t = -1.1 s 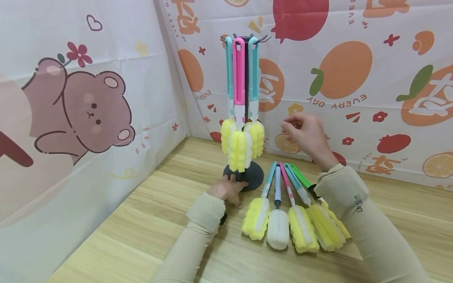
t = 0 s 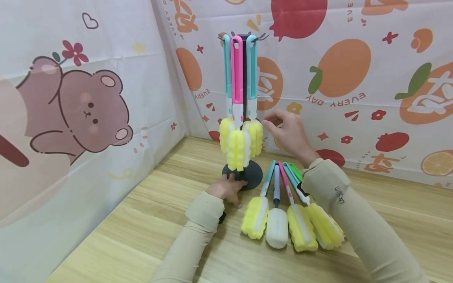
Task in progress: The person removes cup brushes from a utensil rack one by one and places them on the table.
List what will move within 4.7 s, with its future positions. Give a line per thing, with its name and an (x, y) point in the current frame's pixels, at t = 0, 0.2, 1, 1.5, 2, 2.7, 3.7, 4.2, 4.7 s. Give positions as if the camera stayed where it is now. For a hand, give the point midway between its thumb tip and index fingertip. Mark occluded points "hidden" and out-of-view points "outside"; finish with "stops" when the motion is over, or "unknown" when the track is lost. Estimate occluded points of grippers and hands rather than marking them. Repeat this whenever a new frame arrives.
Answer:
teal-handled yellow sponge cup brush: (252, 101) (252, 101) (254, 103) (256, 104) (258, 101) (264, 103) (269, 114) (274, 118) (280, 119)
right hand: (252, 121) (249, 119) (239, 115) (241, 118) (242, 115) (248, 116) (254, 125) (259, 129) (266, 131)

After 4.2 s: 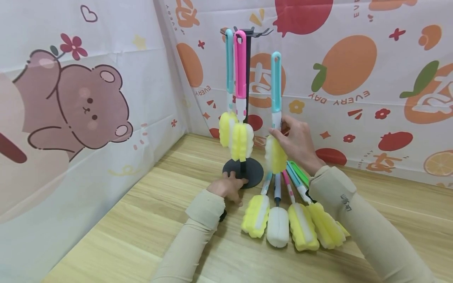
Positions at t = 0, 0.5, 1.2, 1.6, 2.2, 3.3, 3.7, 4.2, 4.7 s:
teal-handled yellow sponge cup brush: (277, 116) (282, 117) (288, 120) (291, 123) (294, 128) (303, 132) (305, 135) (310, 136) (313, 141)
right hand: (261, 127) (268, 129) (274, 131) (277, 133) (282, 138) (291, 142) (293, 144) (298, 144) (301, 148)

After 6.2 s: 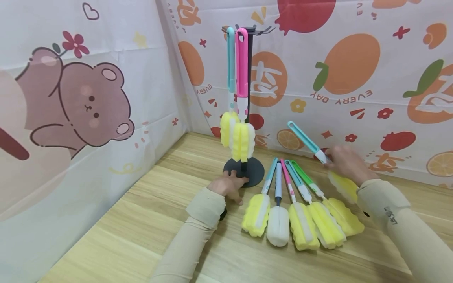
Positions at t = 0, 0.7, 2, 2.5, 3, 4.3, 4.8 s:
teal-handled yellow sponge cup brush: (322, 158) (324, 168) hidden (328, 184) stops
right hand: (313, 164) (314, 175) unknown

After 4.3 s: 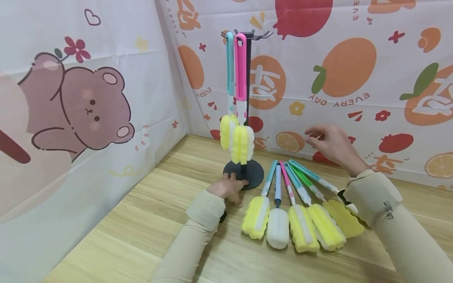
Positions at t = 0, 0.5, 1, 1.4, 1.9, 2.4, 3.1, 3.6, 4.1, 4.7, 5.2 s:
right hand: (294, 138) (289, 133) (281, 128) (275, 124) (266, 123) (256, 122) (246, 117) (236, 113) (227, 118) (229, 118) (232, 121)

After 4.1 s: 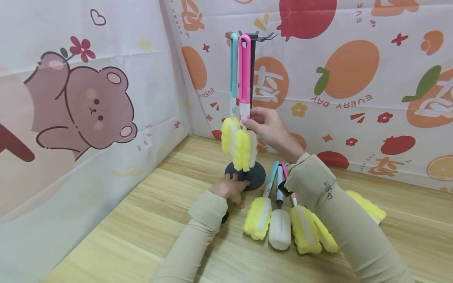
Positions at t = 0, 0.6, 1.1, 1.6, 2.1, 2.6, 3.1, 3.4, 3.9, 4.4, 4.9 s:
pink-handled yellow sponge cup brush: (245, 106) (247, 103) (249, 108) (265, 113) (278, 118) (285, 125) (287, 137) (287, 148) (286, 159) (282, 170) (280, 180)
right hand: (230, 118) (233, 118) (235, 121) (250, 127) (263, 131) (270, 137) (273, 144) (274, 151) (273, 158) (270, 169) (270, 175)

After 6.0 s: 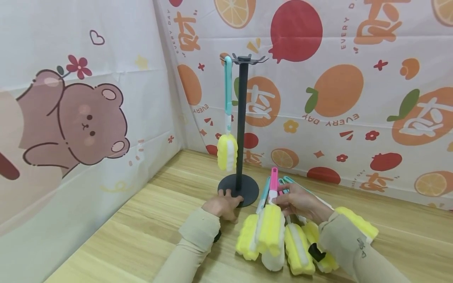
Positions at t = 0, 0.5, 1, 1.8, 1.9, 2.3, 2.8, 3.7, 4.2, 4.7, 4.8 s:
right hand: (263, 195) (261, 192) (257, 205) (256, 202) (257, 202) (262, 196) (262, 177) (256, 160) (253, 151) (249, 147) (247, 147)

